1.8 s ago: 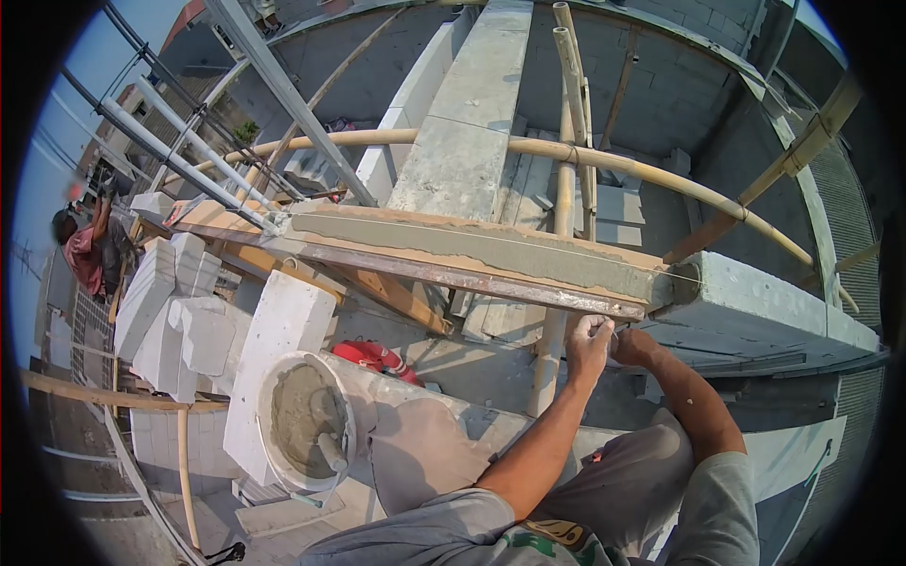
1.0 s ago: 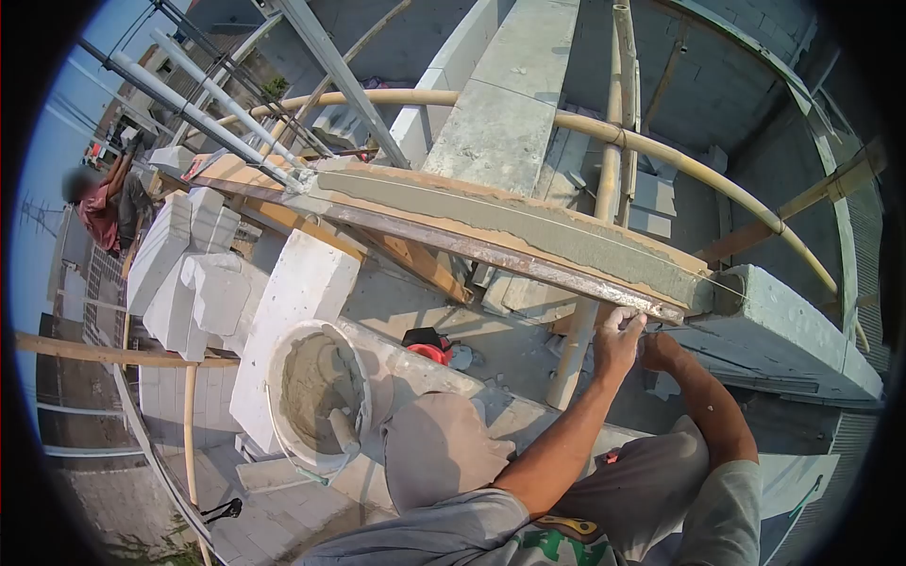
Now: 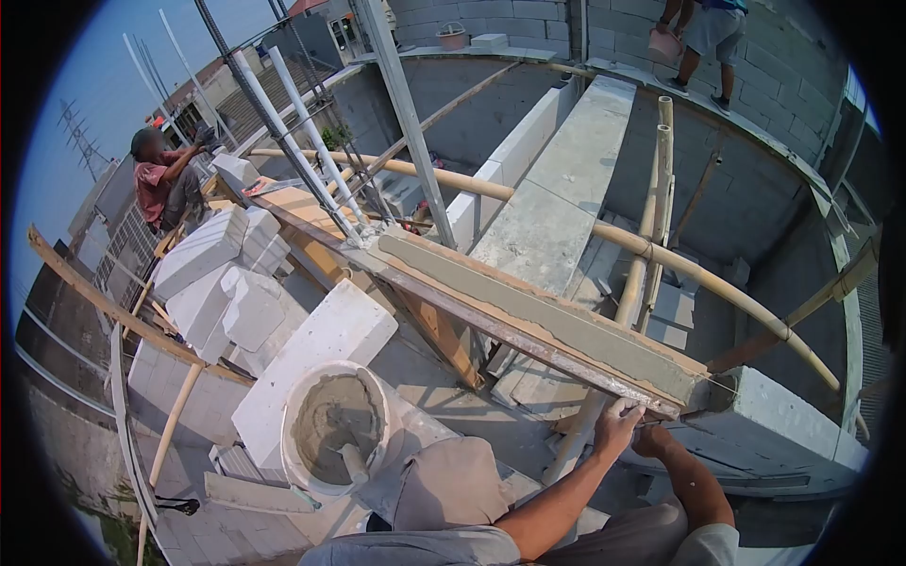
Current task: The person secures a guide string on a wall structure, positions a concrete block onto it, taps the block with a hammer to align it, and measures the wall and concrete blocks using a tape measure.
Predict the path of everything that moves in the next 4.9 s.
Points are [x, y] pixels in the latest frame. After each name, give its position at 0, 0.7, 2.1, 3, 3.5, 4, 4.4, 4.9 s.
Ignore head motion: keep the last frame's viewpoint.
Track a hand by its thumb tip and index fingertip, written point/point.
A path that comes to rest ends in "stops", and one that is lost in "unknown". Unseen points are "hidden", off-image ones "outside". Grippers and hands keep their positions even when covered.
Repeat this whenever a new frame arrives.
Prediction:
left hand: [642, 407]/[637, 407] [641, 406]/[638, 408] [640, 408]/[635, 407] [602, 438]/[597, 438] stops
right hand: [635, 445]/[638, 444] [637, 443]/[637, 436] [655, 459]/[656, 457] [609, 491]/[616, 479] [595, 495]/[598, 481] [595, 493]/[602, 481] [596, 490]/[606, 479] [615, 488]/[618, 483]

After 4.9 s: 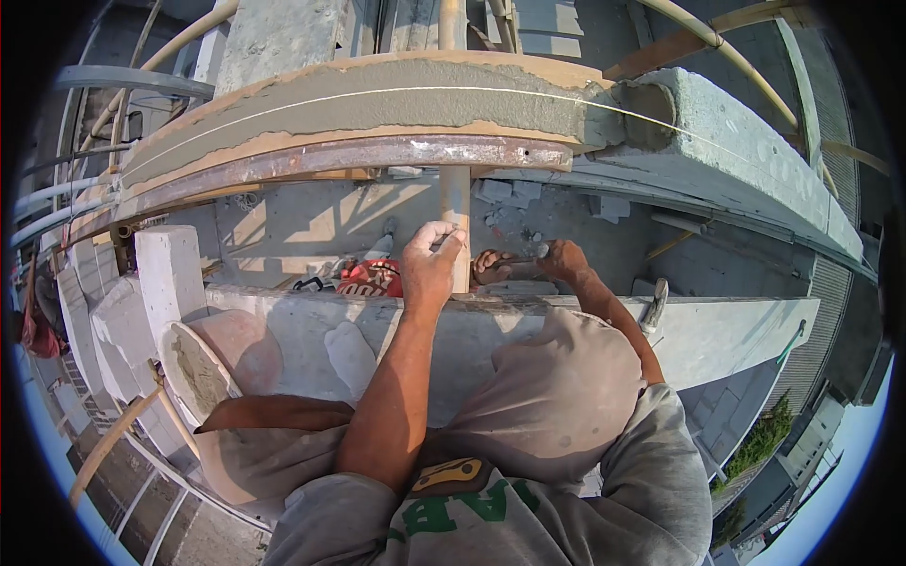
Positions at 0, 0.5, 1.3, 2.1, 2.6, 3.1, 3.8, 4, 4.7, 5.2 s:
claw hammer: [529, 256] [605, 272] [688, 340] [669, 232] [658, 164] [817, 172] [613, 56] [612, 59] [634, 81] [657, 87]
white guide string: [375, 91] [375, 91] [375, 91] [375, 91] [375, 91] [375, 91] [353, 121] [352, 121] [373, 128] [378, 128]
left hand: [459, 234]/[456, 232] [562, 159]/[550, 148] [619, 105]/[610, 95] [605, 108]/[596, 103] [598, 107]/[590, 104] [599, 105]/[592, 104] [603, 104]/[590, 104] [604, 109]/[590, 107] [606, 109]/[590, 112] [610, 108]/[599, 106]
right hand: [538, 261]/[541, 251] [634, 281]/[617, 272] [715, 282]/[674, 316] [659, 272]/[675, 260] [673, 217]/[685, 196] [816, 289]/[833, 256] [665, 105]/[675, 80] [665, 106]/[674, 79] [689, 135]/[699, 113] [699, 140]/[713, 130]

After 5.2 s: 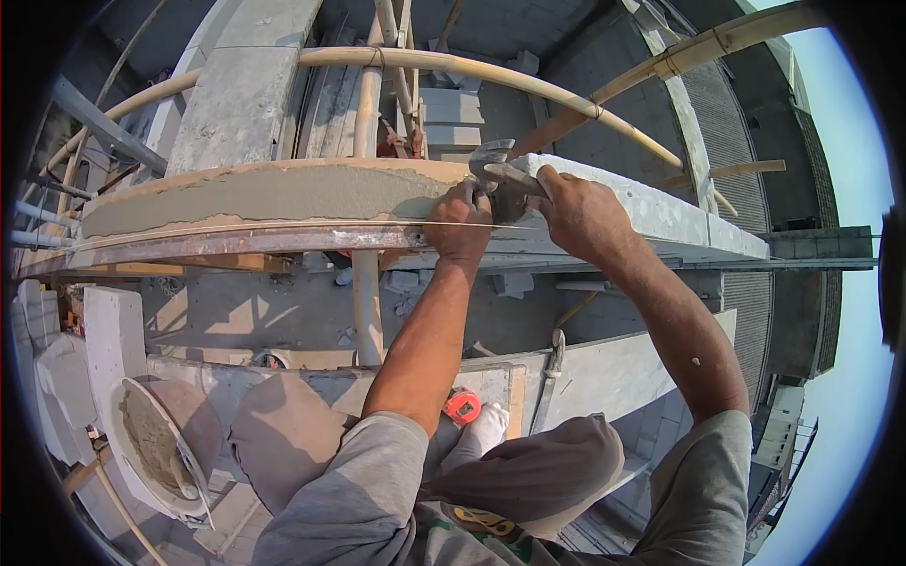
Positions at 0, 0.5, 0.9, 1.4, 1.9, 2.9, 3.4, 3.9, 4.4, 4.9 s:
claw hammer: [507, 173] [506, 180] [499, 174] [502, 155] [604, 160] [490, 195] [489, 193] [501, 205] stops
white guide string: [304, 219] [304, 226] [304, 220] [300, 217] [297, 199] [272, 164] [265, 158] [266, 140] stops
left hand: [480, 193]/[473, 193] [481, 194]/[472, 196] [477, 191]/[471, 194] [480, 193]/[472, 196] [475, 196]/[457, 180] [410, 175]/[430, 189] [424, 180]/[431, 196] [434, 169]/[448, 184] stops
right hand: [541, 203]/[552, 193] [540, 209]/[550, 198] [537, 203]/[546, 189] [530, 198]/[540, 187] [603, 215]/[613, 198] [495, 224]/[513, 217] [487, 222]/[504, 216] [490, 220]/[509, 216] [505, 227]/[519, 219] [499, 224]/[515, 218]

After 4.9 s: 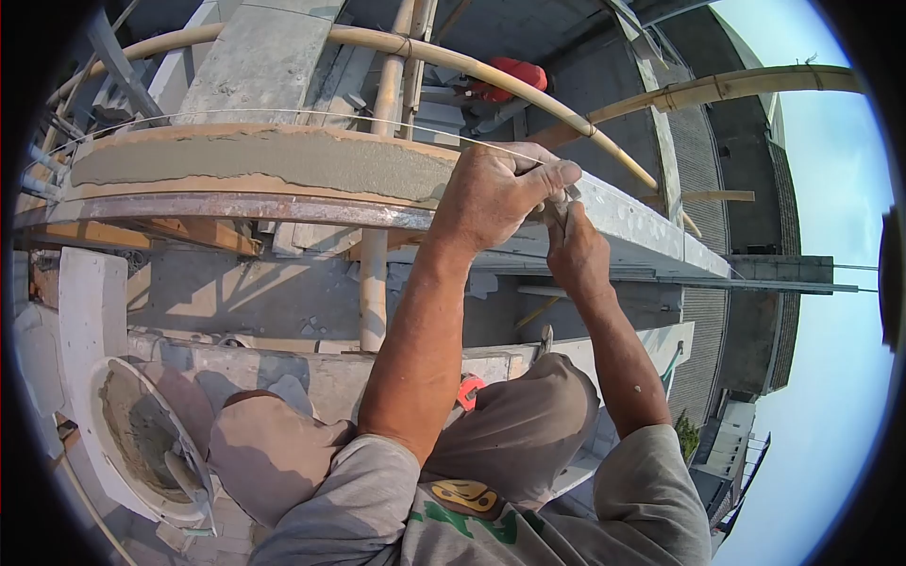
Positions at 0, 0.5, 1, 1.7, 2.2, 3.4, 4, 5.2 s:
white guide string: [311, 112] [311, 112] [297, 112] [296, 118] [297, 112] [291, 106] [295, 112] [302, 114]

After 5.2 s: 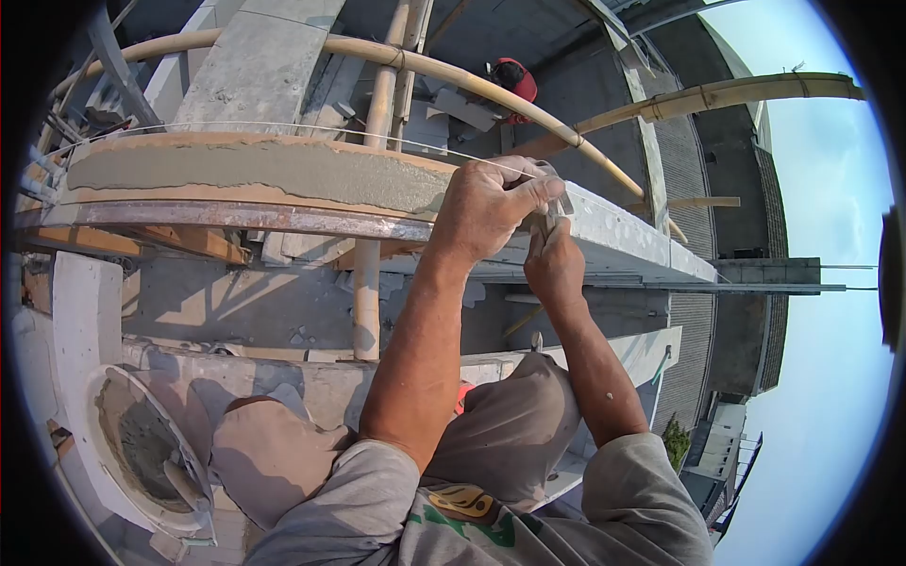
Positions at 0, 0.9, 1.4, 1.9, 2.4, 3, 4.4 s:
claw hammer: [548, 219] [535, 223] [537, 220] [547, 214] [539, 351] [572, 374] hidden
white guide string: [304, 126] [307, 130] [299, 126] [314, 135] [345, 168] stops
left hand: [563, 187]/[548, 191] [563, 182]/[547, 192] [558, 190]/[544, 196] [543, 183]/[530, 190] [519, 211]/[501, 197] [529, 285]/[515, 284] [421, 333]/[378, 301]
right hand: [532, 239]/[547, 236] [526, 241]/[538, 238] [525, 244]/[539, 242] [537, 248]/[552, 246] [523, 377]/[534, 375] [563, 387]/[571, 392] [625, 360]/[628, 350]

